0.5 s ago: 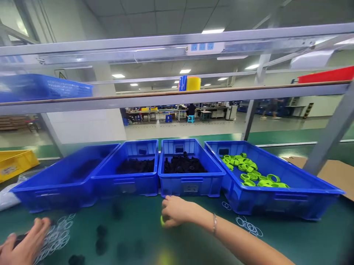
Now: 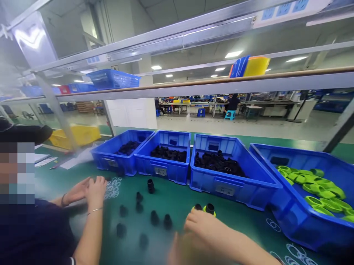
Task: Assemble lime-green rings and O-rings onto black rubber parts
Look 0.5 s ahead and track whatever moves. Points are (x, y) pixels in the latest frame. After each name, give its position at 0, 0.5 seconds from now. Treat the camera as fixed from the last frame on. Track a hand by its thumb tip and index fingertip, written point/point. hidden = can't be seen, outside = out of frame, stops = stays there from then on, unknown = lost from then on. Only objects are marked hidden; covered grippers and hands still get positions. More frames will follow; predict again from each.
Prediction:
left hand: (98, 178)/(100, 183) (105, 182)/(106, 183)
right hand: (190, 240)/(190, 238) (180, 214)/(169, 206)

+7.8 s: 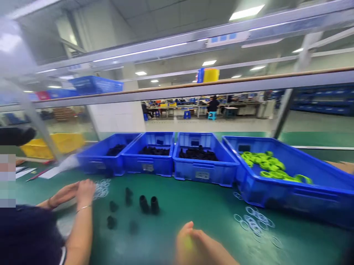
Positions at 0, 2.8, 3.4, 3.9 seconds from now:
lime-green ring: (189, 242) (234, 233) stops
black rubber part: (144, 204) hidden (194, 216) hidden
lime-green ring: hidden (271, 157) (193, 220) hidden
right hand: (190, 264)/(182, 240) (276, 153)/(271, 157) (198, 228)/(195, 225) (218, 263)/(219, 261)

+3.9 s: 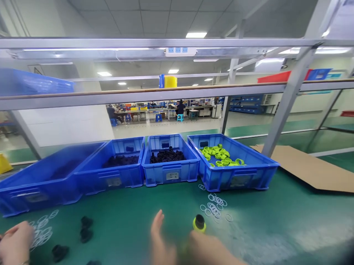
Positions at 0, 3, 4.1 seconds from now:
left hand: (171, 243)/(159, 216) (136, 204)/(140, 213) (159, 175)/(177, 178)
right hand: (191, 259)/(191, 256) (189, 199)/(196, 208) (181, 197)/(186, 207)

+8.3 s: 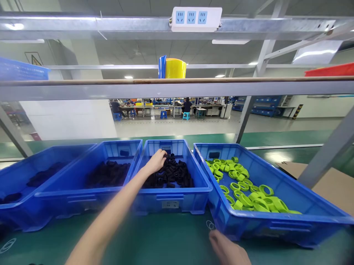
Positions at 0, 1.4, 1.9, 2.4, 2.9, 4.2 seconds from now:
small black rubber part: (165, 155) outside outside outside outside outside
thin white O-ring: (210, 225) (197, 245) (185, 260) (184, 258) hidden hidden
left hand: (164, 160)/(167, 159) outside/(168, 264) outside outside outside outside
right hand: (214, 239)/(211, 239) (200, 246)/(202, 249) (191, 259)/outside (189, 257)/outside outside outside

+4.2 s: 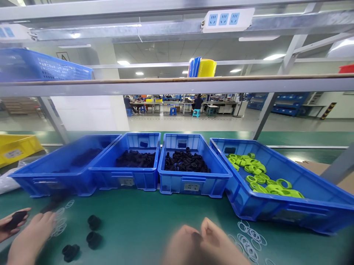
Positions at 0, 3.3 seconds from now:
left hand: (194, 240)/(198, 238) (195, 233)/(197, 222)
right hand: (198, 236)/(206, 241) (209, 224)/(210, 228)

